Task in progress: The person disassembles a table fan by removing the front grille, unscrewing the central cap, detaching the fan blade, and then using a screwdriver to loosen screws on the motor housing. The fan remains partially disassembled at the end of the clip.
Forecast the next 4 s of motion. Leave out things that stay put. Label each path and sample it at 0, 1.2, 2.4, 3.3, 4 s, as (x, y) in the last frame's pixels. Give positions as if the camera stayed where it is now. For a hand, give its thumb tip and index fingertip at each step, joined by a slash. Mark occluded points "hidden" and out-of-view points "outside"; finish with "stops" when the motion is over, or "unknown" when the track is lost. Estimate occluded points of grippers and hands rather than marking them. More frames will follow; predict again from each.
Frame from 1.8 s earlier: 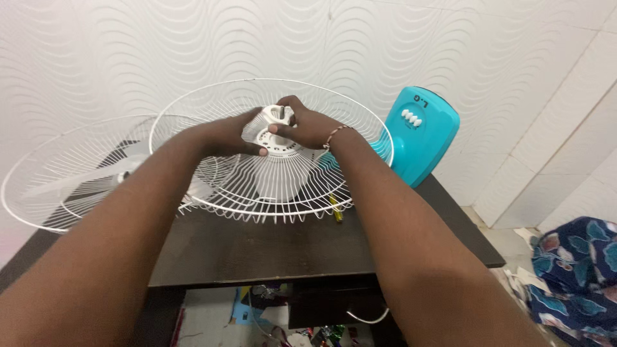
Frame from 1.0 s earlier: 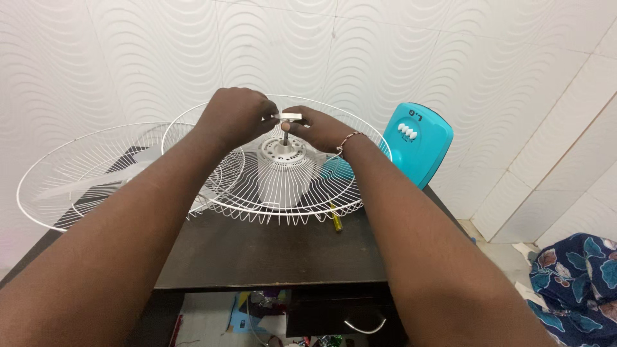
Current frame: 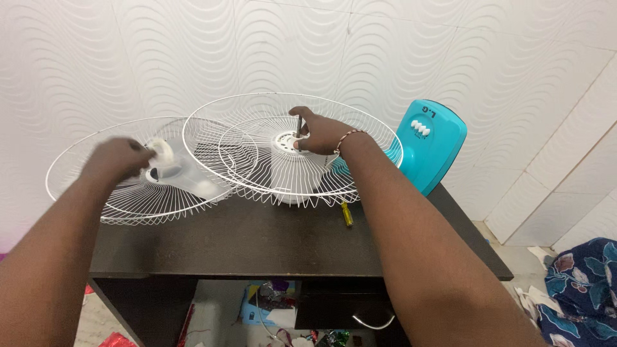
white plastic lock nut: (160, 151) (198, 188) stops
left hand: (156, 153)/(147, 164) (174, 118)/(177, 115) (255, 154)/(242, 137) (218, 114)/(209, 111) (194, 109)/(189, 110)
right hand: (297, 150)/(293, 113) (292, 152)/(293, 112) (295, 156)/(293, 109) (336, 154)/(341, 134) (364, 139)/(397, 131)

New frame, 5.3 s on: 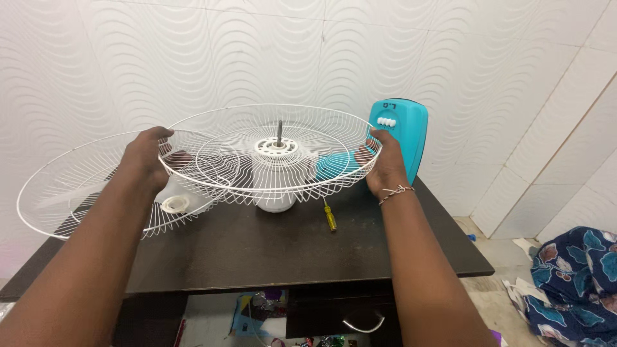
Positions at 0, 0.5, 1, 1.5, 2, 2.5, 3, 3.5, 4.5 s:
white wire rear grille with ring hub: (276, 147) (273, 144) (276, 125) (265, 110) (229, 106) (175, 110) (156, 144) (148, 174) (144, 169)
left hand: (167, 128)/(173, 135) (163, 133)/(164, 139) (163, 125)/(171, 127) (152, 131)/(153, 125) (98, 137)/(112, 128) (33, 158)/(49, 155) (11, 191)/(36, 181) (15, 198)/(34, 197) (165, 168)/(161, 149)
right hand: (378, 129)/(370, 130) (375, 129)/(362, 129) (376, 118)/(368, 116) (379, 105)/(373, 96) (338, 97)/(339, 87) (262, 104)/(290, 87) (242, 135)/(264, 118) (249, 155)/(250, 140) (287, 153)/(301, 137)

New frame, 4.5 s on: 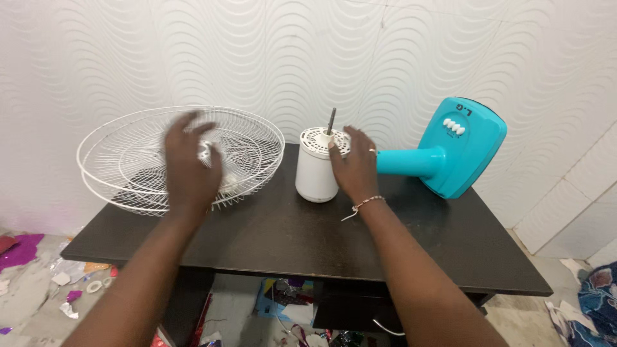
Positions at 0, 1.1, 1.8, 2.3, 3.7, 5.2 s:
teal fan body with white motor: (395, 162) (392, 143) (386, 145) (388, 145) (393, 145) (391, 150)
yellow screwdriver: hidden hidden (369, 195) (365, 189) (383, 173) (339, 95)
left hand: (214, 148)/(212, 128) (339, 175)/(307, 133) (337, 178)/(308, 136) (338, 179)/(305, 133) (345, 154)/(324, 115) (347, 159)/(304, 97)
right hand: (332, 144)/(347, 129) (366, 172)/(371, 169) (360, 202)/(374, 194) (361, 201)/(375, 191) (382, 168)/(405, 155) (324, 101)/(337, 67)

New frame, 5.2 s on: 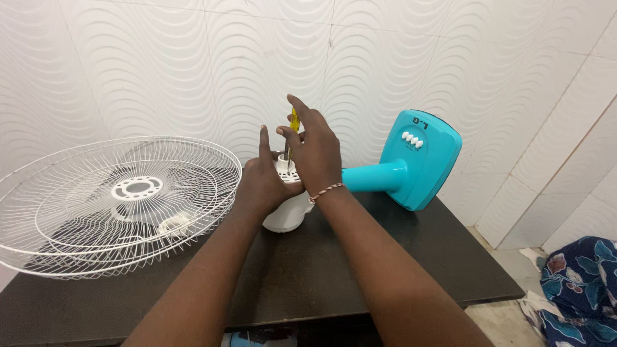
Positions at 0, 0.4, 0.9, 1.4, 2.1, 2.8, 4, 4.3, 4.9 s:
left hand: (313, 185)/(261, 126) (312, 190)/(265, 132) (308, 193)/(268, 133) (312, 191)/(270, 138) (312, 190)/(277, 147) (309, 188)/(281, 156) stops
right hand: (281, 130)/(290, 95) (279, 128)/(288, 98) (277, 130)/(273, 101) (278, 129)/(274, 106) (281, 126)/(272, 101) (291, 133)/(294, 104) (273, 134)/(272, 101) (281, 137)/(280, 105) (279, 133)/(283, 104)

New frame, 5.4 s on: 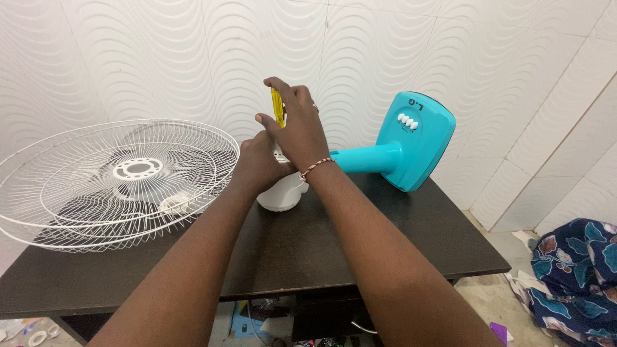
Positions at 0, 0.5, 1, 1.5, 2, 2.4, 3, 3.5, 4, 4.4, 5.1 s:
yellow screwdriver: (279, 113) (291, 108) (287, 110) (293, 104) (289, 109) (287, 109) (282, 108) (290, 135) (286, 140) (282, 137) (385, 190)
left hand: (304, 169)/(283, 138) (307, 167)/(269, 118) (305, 168)/(282, 130) (306, 168)/(279, 131) (305, 166)/(278, 134) (304, 166)/(278, 133) (302, 167)/(280, 132) (297, 168)/(281, 134) stops
right hand: (265, 117)/(270, 81) (285, 113)/(295, 67) (278, 109)/(281, 72) (287, 111)/(292, 69) (289, 104)/(288, 69) (281, 109)/(282, 75) (279, 109)/(279, 71) (271, 139)/(291, 134) (278, 147)/(291, 142) (281, 148)/(293, 144) (382, 197)/(385, 184)

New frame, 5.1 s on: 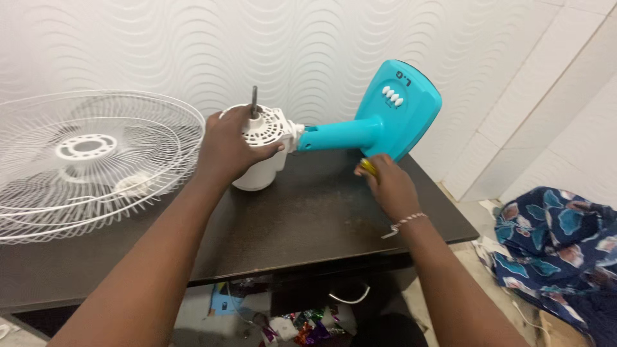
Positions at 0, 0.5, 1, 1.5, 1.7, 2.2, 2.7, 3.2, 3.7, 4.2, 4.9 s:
teal fan body with white motor: (331, 136) (337, 139) (331, 149) stops
yellow screwdriver: (368, 168) (414, 196) (419, 198) (419, 198) (420, 197) (422, 198) (465, 195) (355, 156) (291, 176) (276, 184) (285, 187)
left hand: (281, 151)/(256, 112) (286, 174)/(266, 127) (277, 186)/(270, 158) (272, 194)/(271, 166) (269, 194)/(267, 168) (265, 187)/(259, 160) (268, 189)/(255, 142) stops
right hand: (365, 175)/(368, 162) (404, 201)/(415, 195) (403, 203)/(416, 195) (403, 201)/(417, 193) (403, 201)/(416, 192) (405, 201)/(419, 193) (452, 185)/(456, 195) (367, 161)/(366, 158) (285, 185)/(280, 177) (280, 187)/(273, 176) (286, 178)/(273, 180)

